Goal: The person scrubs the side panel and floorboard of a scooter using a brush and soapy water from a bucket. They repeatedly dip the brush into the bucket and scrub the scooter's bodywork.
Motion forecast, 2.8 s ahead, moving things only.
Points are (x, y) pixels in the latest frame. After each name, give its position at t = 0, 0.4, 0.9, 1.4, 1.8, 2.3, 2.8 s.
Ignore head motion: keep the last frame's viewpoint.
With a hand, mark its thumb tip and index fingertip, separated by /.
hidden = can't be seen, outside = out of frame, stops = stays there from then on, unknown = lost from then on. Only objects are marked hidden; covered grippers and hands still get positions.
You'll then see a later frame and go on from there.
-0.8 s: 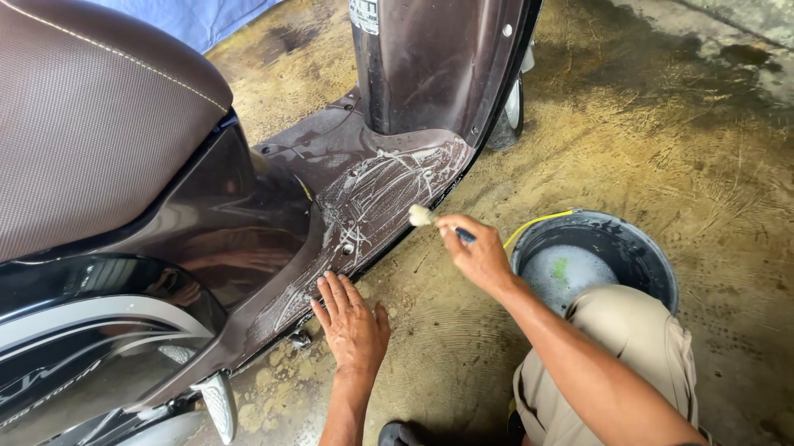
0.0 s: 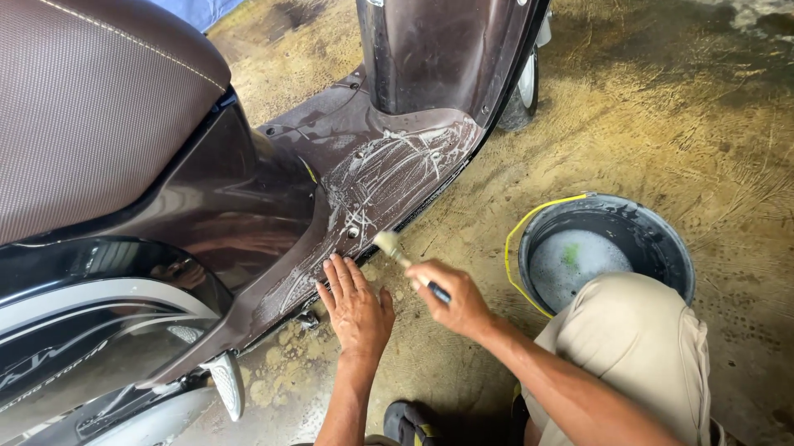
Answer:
small brush with black handle and pale bristles: (412, 268) (452, 234) (432, 257) (430, 255) (402, 281) (430, 247) (423, 251)
right hand: (419, 282)/(407, 275) (453, 247)/(448, 238) (428, 268)/(420, 255) (428, 263)/(420, 254) (405, 290)/(396, 283) (430, 259)/(423, 250) (420, 262)/(414, 254)

